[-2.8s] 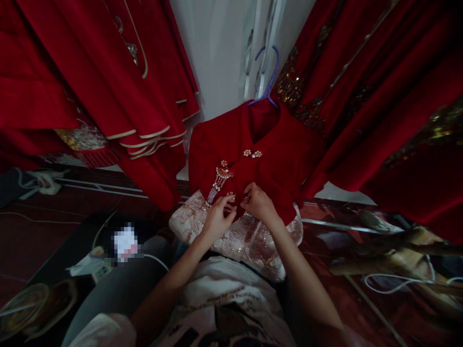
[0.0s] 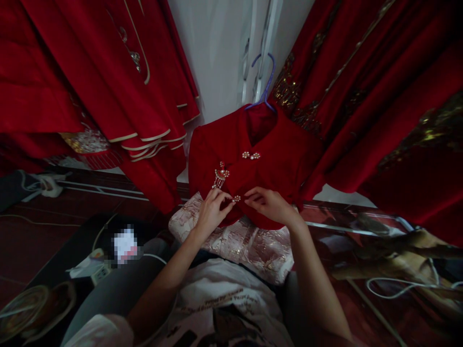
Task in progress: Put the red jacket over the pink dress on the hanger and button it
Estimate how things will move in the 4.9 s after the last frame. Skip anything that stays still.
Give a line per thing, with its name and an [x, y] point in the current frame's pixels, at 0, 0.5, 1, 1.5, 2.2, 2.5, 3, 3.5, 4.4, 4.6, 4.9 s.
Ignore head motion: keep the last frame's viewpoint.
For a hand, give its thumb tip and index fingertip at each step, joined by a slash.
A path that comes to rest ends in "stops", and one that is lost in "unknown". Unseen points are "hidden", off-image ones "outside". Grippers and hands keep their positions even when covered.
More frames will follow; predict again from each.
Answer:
red jacket with ornate clasps: [248, 168] [247, 169] [248, 168] [248, 168] [249, 168] [248, 168] [250, 169] [255, 172] [237, 182] [258, 128] [255, 133]
left hand: [233, 203]/[232, 200] [231, 204]/[231, 202] [232, 204]/[232, 201] [233, 204]/[232, 202] [232, 204]/[231, 203] [231, 198]/[230, 196] [227, 174]/[230, 176] [254, 161]/[254, 154] [217, 133]/[212, 116] [199, 119]/[202, 114] [206, 126]/[207, 133]
right hand: [247, 201]/[245, 198] [241, 202]/[239, 198] [238, 202]/[238, 200] [238, 203]/[238, 201] [236, 204]/[235, 202] [238, 207]/[240, 205] [248, 210]/[248, 208] [252, 215]/[248, 214] [257, 149]/[288, 140] [298, 133]/[314, 130] [321, 118]/[318, 140]

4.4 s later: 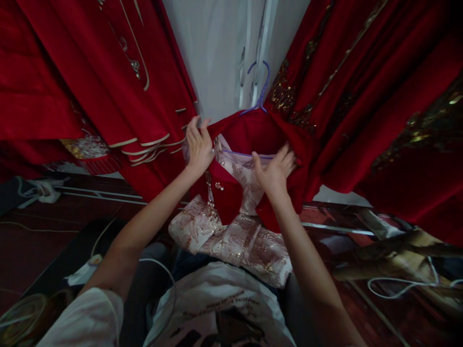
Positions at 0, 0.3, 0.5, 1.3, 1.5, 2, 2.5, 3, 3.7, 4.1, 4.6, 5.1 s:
red jacket with ornate clasps: [235, 185] [254, 133] [252, 138] [248, 181] stops
pink brocade dress: [237, 236] [237, 236] [237, 236] [241, 212] [243, 210] [242, 224] [244, 230] [247, 227] [247, 228] [246, 225] [245, 221] [241, 215]
purple hanger: [259, 106] [259, 106] [259, 106] [259, 106] [259, 106] [259, 106] [250, 105] [250, 104] [253, 106] [258, 106] [263, 104] [265, 102]
left hand: [215, 137]/[211, 120] [198, 124]/[200, 119] [205, 130]/[206, 136] [205, 125]/[206, 130] [194, 135]/[194, 141] [218, 168]/[220, 168] [233, 166]/[232, 167] [227, 165]/[226, 167] [237, 171]/[236, 171] [244, 173]/[244, 174] [206, 151]/[210, 155] [181, 142]/[186, 146]
right hand: [255, 152]/[284, 143] [294, 136]/[309, 133] [316, 122]/[313, 142] [307, 143]/[307, 144] [322, 147]/[323, 149] [294, 181]/[295, 184] [294, 182]/[294, 184] [322, 175]/[321, 176] [320, 157]/[318, 158] [293, 137]/[292, 142] [304, 134]/[304, 142] [309, 131]/[310, 139]

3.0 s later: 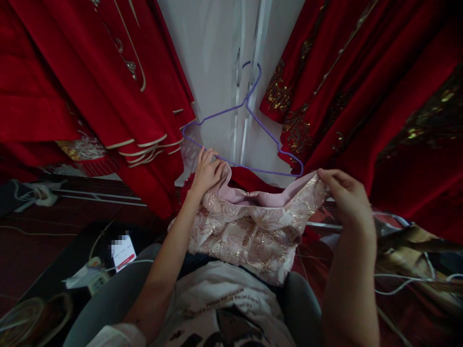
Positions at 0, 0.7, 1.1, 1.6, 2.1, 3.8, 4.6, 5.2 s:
red jacket with ornate clasps: [246, 180] [246, 180] [246, 180] [246, 180] [246, 180] [184, 184] [223, 162] [230, 159]
pink brocade dress: [245, 227] [245, 227] [244, 224] [243, 220] [239, 214] [242, 217] [247, 222] [247, 222]
purple hanger: [245, 104] [249, 106] [253, 105] [258, 103] [260, 101] [254, 103] [250, 104] [254, 106]
left hand: [224, 165]/[223, 167] [234, 171]/[233, 171] [241, 173]/[241, 173] [203, 151]/[207, 155] [178, 143]/[183, 146] [214, 122]/[209, 129] [230, 133]/[223, 138] [235, 132]/[231, 136]
right hand: [317, 173]/[317, 174] [315, 156]/[314, 156] [289, 135]/[288, 141] [299, 132]/[299, 140] [304, 130]/[305, 137] [298, 128]/[304, 136] [263, 124]/[266, 131] [296, 130]/[294, 122]

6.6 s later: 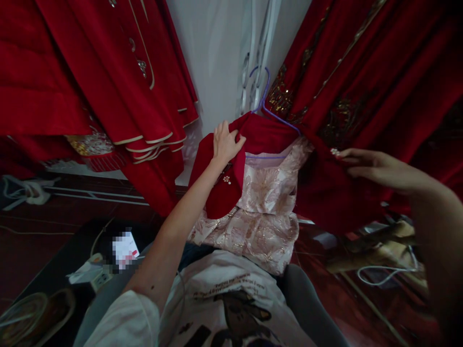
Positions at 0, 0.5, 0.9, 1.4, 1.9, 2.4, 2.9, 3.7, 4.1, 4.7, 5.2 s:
red jacket with ornate clasps: [253, 140] [257, 138] [256, 139] [258, 138] [255, 168] [252, 170] [254, 170] [254, 172] [255, 172] [254, 173] [252, 168]
left hand: [242, 134]/[237, 138] [242, 137]/[237, 139] [242, 137]/[238, 141] [244, 136]/[241, 138] [255, 152]/[253, 151] [250, 164]/[250, 160] [248, 165]/[251, 161] [260, 160]/[256, 161] [259, 161]/[255, 162] [256, 160]/[257, 162] [229, 169]/[232, 167]
right hand: [343, 171]/[333, 158] [297, 153]/[305, 127] [301, 151]/[308, 129] [310, 116]/[313, 122] [254, 143]/[260, 144] [257, 163]/[260, 156] [259, 161]/[260, 155] [263, 157]/[261, 149] [261, 159]/[262, 149] [258, 168]/[258, 148] [286, 184]/[286, 172]

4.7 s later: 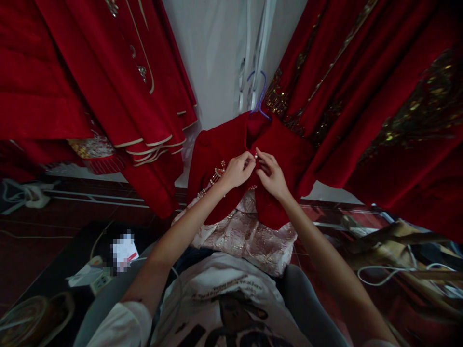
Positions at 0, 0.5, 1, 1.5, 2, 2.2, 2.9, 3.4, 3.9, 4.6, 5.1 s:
left hand: [253, 161]/[255, 163] [228, 171]/[230, 168] [223, 171]/[220, 167] [225, 168]/[226, 167] [226, 170]/[226, 167] [227, 170]/[226, 167] [227, 170]/[225, 167] [222, 198]/[224, 193] [224, 200]/[224, 195] stops
right hand: [255, 169]/[255, 149] [283, 185]/[283, 172] [265, 180]/[266, 178] [233, 171]/[231, 165] [230, 167]/[234, 164] [230, 168]/[233, 165] [232, 167]/[234, 165] [244, 192]/[246, 184] [232, 194]/[232, 186] [228, 193]/[225, 185] [227, 195]/[222, 191]

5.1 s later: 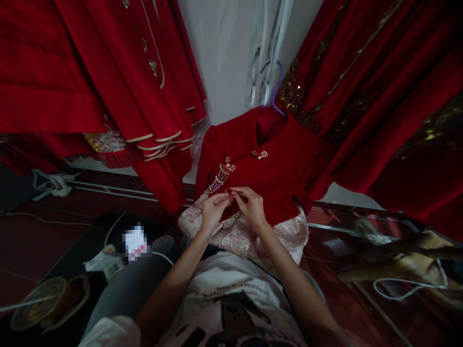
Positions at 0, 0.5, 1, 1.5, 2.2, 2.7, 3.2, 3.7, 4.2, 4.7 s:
left hand: [232, 199]/[229, 195] [233, 199]/[232, 196] [233, 201]/[230, 198] [232, 200]/[235, 194] [236, 198]/[236, 198] [235, 184]/[234, 184] [238, 170]/[237, 169] [264, 158]/[265, 155] [269, 156]/[269, 158] [236, 139]/[237, 118]
right hand: [235, 194]/[230, 189] [238, 193]/[233, 193] [260, 179]/[254, 178] [245, 197]/[243, 191] [241, 199]/[242, 196] [254, 209]/[255, 205] [255, 210]/[257, 206] [264, 216]/[265, 213] [272, 178]/[271, 177] [259, 145]/[287, 137]

